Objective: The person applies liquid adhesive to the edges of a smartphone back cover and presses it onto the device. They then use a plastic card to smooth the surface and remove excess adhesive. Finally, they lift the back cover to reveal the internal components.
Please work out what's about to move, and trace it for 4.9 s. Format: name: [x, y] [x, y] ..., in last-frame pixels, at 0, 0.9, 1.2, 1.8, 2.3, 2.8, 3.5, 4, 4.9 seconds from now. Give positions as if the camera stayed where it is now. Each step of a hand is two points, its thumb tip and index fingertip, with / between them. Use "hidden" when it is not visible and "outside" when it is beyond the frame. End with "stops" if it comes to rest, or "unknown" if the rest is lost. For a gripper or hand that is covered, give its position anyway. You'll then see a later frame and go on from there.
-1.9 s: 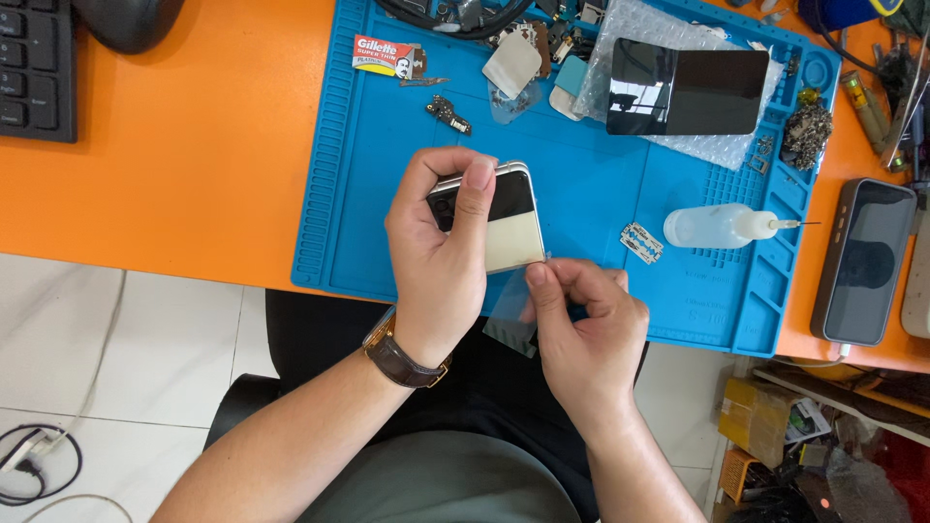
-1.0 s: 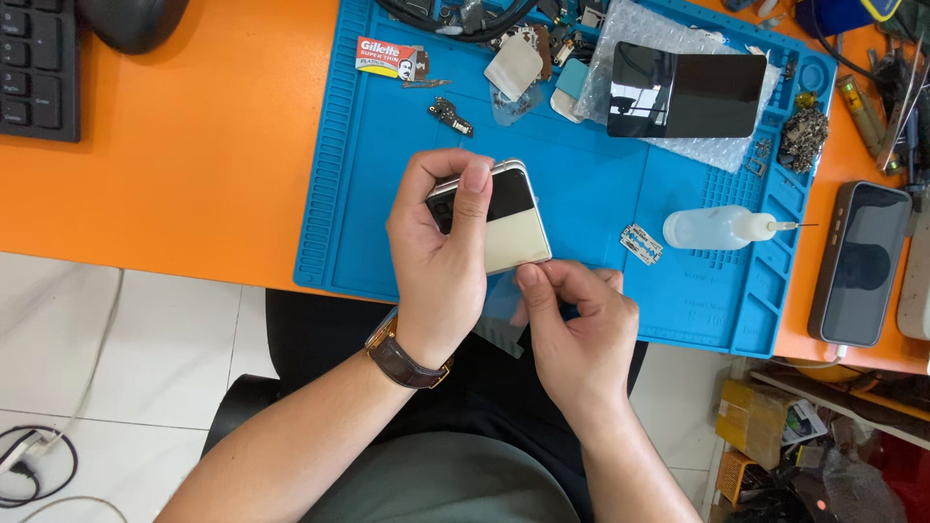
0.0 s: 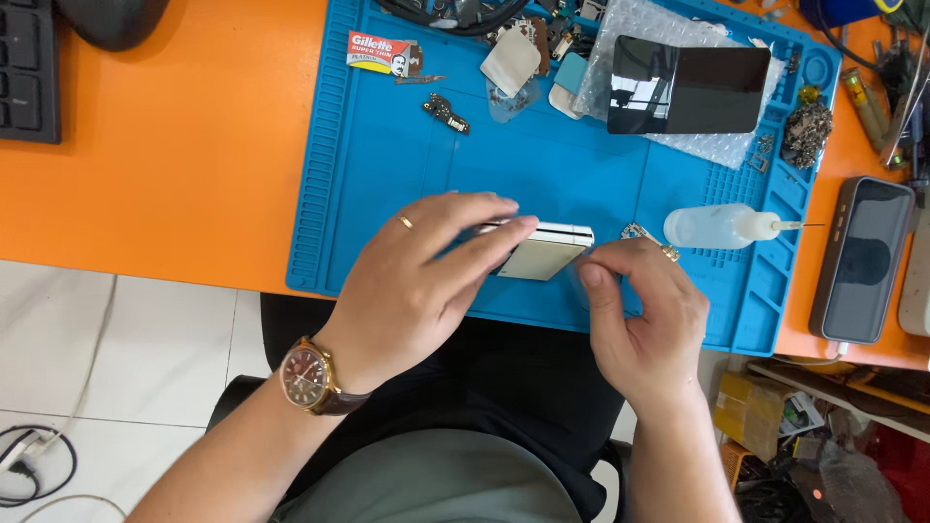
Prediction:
cream and black folding phone: [535, 247] [542, 271] [539, 276] [540, 278] [539, 277] [538, 277] [538, 272] [538, 271] [542, 251]
clear plastic card with green stripes: [568, 304] [600, 297] [599, 300] [604, 302] [599, 302] hidden hidden hidden [586, 311]
left hand: [494, 252]/[528, 220] [534, 310]/[555, 289] [536, 310]/[557, 291] [552, 299]/[556, 291] [545, 294]/[554, 291] [540, 292]/[553, 289] [528, 294]/[555, 285] [529, 297]/[555, 284] [524, 290]/[561, 240]
right hand: [593, 262]/[582, 270] [582, 290]/[586, 289] [580, 294]/[586, 294] [596, 290]/[600, 296] [586, 292]/[590, 301] [578, 291]/[587, 296] [581, 293]/[578, 300] [571, 289]/[577, 294] [722, 232]/[818, 196]

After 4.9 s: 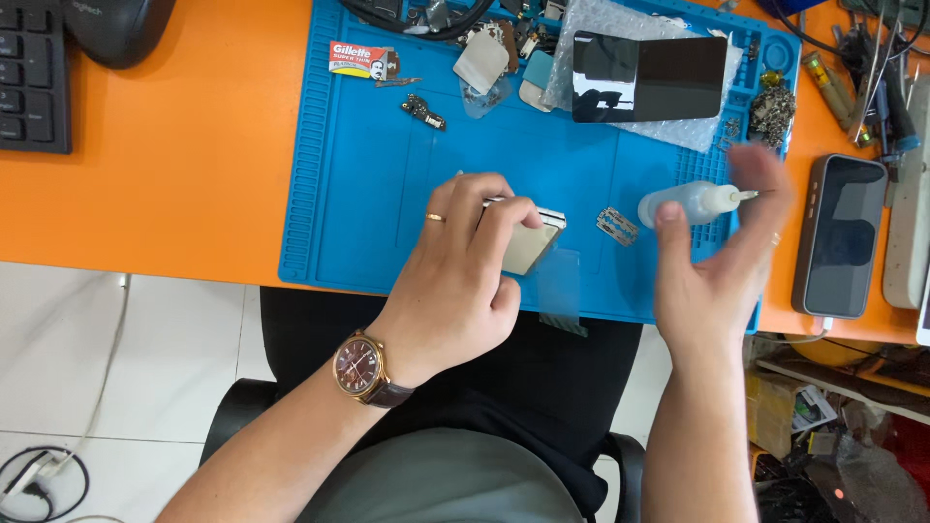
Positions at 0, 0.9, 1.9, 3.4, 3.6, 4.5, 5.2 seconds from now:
cream and black folding phone: [516, 232] [513, 229] [502, 279] [513, 263] [511, 270] [513, 261] [511, 262]
clear plastic card with green stripes: [559, 288] [561, 275] [547, 313] hidden hidden hidden hidden
needle-tip squeeze bottle: [689, 203] [624, 293] [690, 199] stops
left hand: [502, 273]/[530, 220] [501, 252]/[530, 201] [509, 298]/[524, 299] [519, 285]/[534, 277] [514, 287]/[531, 282] [516, 280]/[534, 272] [511, 281]/[534, 273]
right hand: [678, 202]/[762, 162] [593, 304]/[609, 258] [546, 308]/[568, 286] [552, 288]/[548, 297] [552, 287]/[552, 305] [545, 288]/[547, 302] [541, 287]/[545, 301]

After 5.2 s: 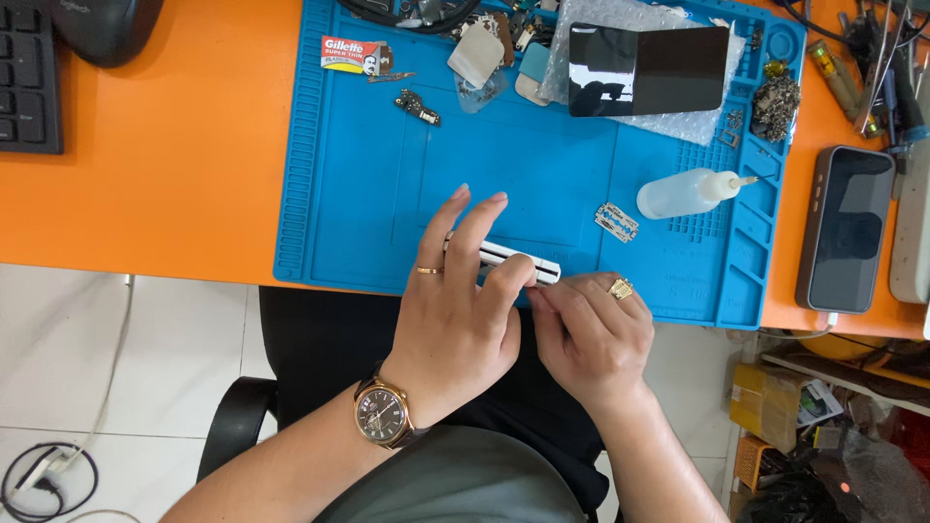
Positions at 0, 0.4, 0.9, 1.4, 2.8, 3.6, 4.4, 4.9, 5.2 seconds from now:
cream and black folding phone: [504, 260] [507, 256] [507, 254] [507, 255] [512, 252] [504, 276] [504, 277] [500, 288] [498, 289]
clear plastic card with green stripes: hidden hidden hidden hidden [620, 325] [617, 309] [567, 313] [543, 330] [543, 337]
left hand: [505, 279]/[528, 271] [508, 274]/[529, 264] [513, 268]/[527, 262] [511, 268]/[526, 262] [506, 264]/[530, 253] [506, 289]/[521, 293] [505, 284]/[523, 287] [501, 295]/[510, 312] [502, 296]/[510, 317]
right hand: [536, 285]/[541, 300] [538, 281]/[539, 296] [536, 280]/[534, 294] [537, 283]/[532, 294] [645, 303]/[689, 272] [625, 302]/[609, 295] [570, 317]/[569, 321] [548, 322]/[548, 328] [543, 323]/[546, 323]

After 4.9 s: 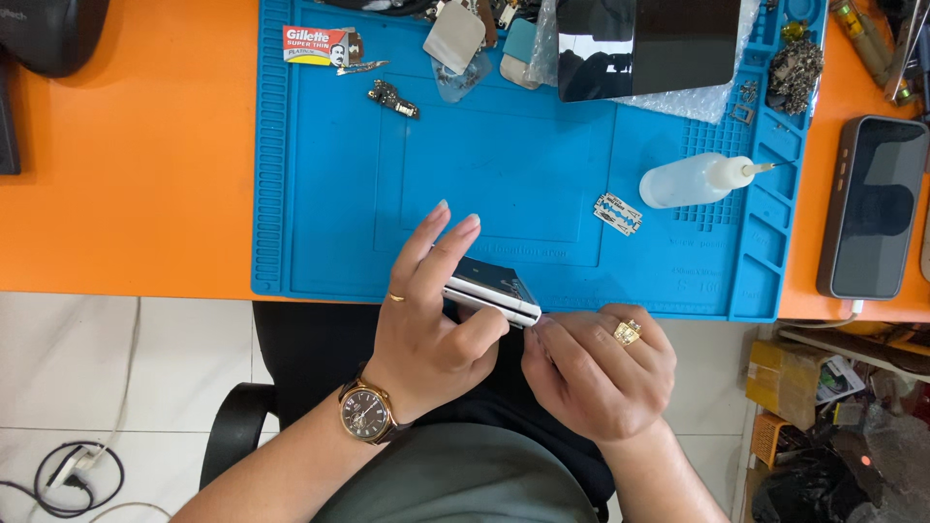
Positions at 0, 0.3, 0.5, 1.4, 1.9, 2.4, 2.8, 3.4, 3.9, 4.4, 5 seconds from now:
cream and black folding phone: [485, 292] [484, 293] [483, 294] [494, 281] [504, 231] [502, 226] stops
clear plastic card with green stripes: [532, 337] [533, 343] [539, 352] [550, 299] [556, 272] [552, 267] [543, 276] [535, 300] [535, 296] [554, 292] [564, 267]
left hand: [488, 298]/[496, 318] [489, 299]/[496, 324] [492, 299]/[495, 326] [492, 285]/[504, 294] [495, 281]/[527, 209] [495, 274]/[527, 197] [499, 268]/[525, 194] [498, 262]/[518, 184] stops
right hand: [536, 329]/[538, 333] [532, 329]/[536, 328] [533, 334]/[536, 333] [532, 299]/[539, 314] [541, 261]/[539, 276] [534, 260]/[531, 277] [527, 270]/[547, 303] [532, 262]/[531, 269] [534, 254]/[536, 258] [538, 251]/[539, 253] [541, 240]/[545, 245]

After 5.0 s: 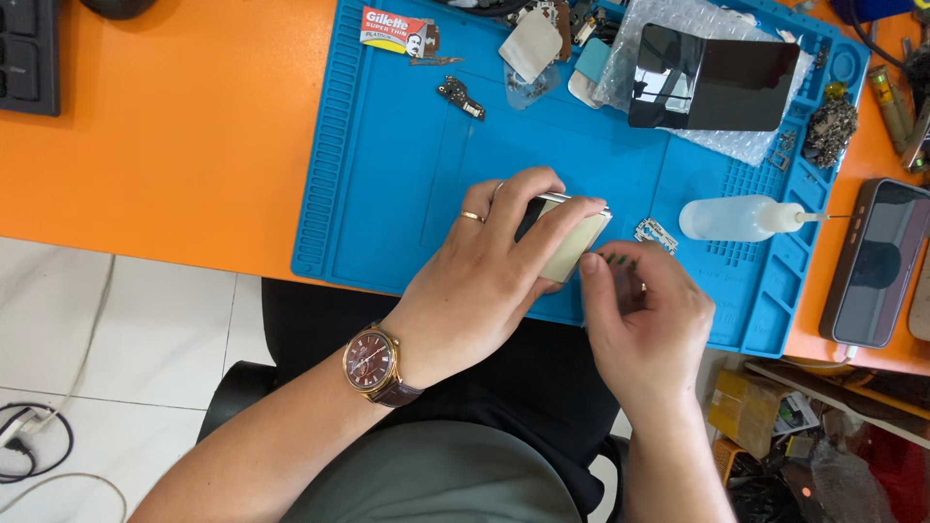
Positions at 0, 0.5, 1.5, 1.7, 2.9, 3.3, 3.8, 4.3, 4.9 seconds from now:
clear plastic card with green stripes: [612, 286] [600, 294] [599, 300] [598, 301] [606, 301] [606, 296] [603, 304] [602, 304] [604, 289]
needle-tip squeeze bottle: [737, 218] [737, 218] [737, 218] [737, 218] [665, 304] [664, 302] [754, 222] [748, 236] [748, 236]
left hand: [546, 272]/[592, 206] [550, 273]/[594, 208] [545, 273]/[597, 207] [547, 273]/[593, 208] [560, 279]/[593, 187] [558, 278]/[591, 185] [552, 280]/[599, 193] [556, 278]/[602, 202] [553, 277]/[597, 205]
right hand: [593, 257]/[594, 262] [590, 262]/[592, 271] [584, 268]/[581, 278] [583, 270]/[579, 277] [637, 329]/[663, 276] [633, 326]/[656, 277] [753, 229]/[838, 217] [590, 283]/[594, 279] [589, 271]/[586, 281]

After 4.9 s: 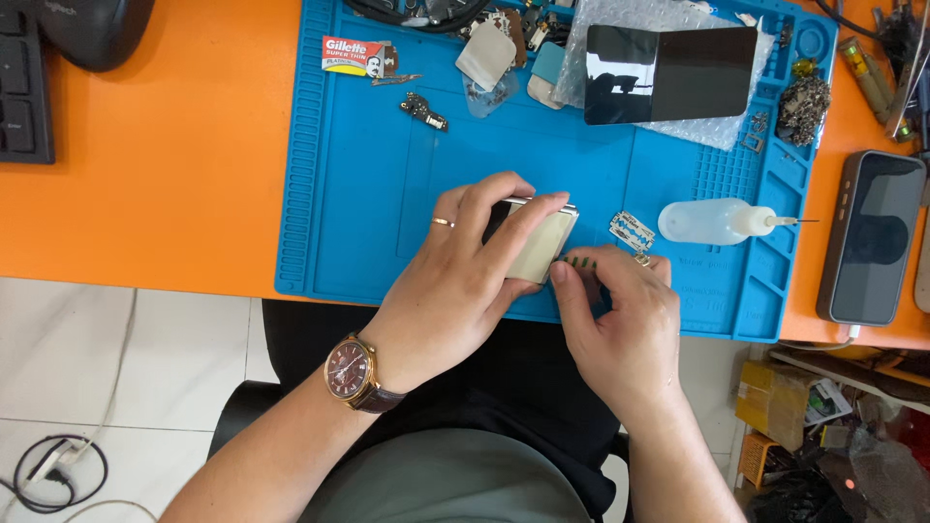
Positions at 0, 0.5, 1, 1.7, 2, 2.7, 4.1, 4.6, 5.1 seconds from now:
cream and black folding phone: [526, 238] [526, 239] [527, 240] [525, 240] [525, 239] [521, 234] [523, 274] [518, 275] [507, 285]
clear plastic card with green stripes: [578, 285] [582, 282] [577, 291] [573, 293] [574, 294] [572, 297] [563, 297] [550, 307] [552, 318]
left hand: [529, 276]/[558, 202] [528, 274]/[558, 204] [525, 276]/[559, 205] [524, 276]/[558, 205] [524, 276]/[557, 202] [527, 275]/[555, 195] [563, 297]/[519, 220] [545, 302]/[531, 255] [512, 308]/[505, 306]
right hand: [562, 267]/[561, 278] [564, 263]/[562, 274] [558, 272]/[560, 283] [554, 275]/[555, 285] [555, 275]/[556, 283] [557, 274]/[570, 304] [561, 300]/[581, 301] [551, 306]/[567, 302] [551, 312]/[565, 310]

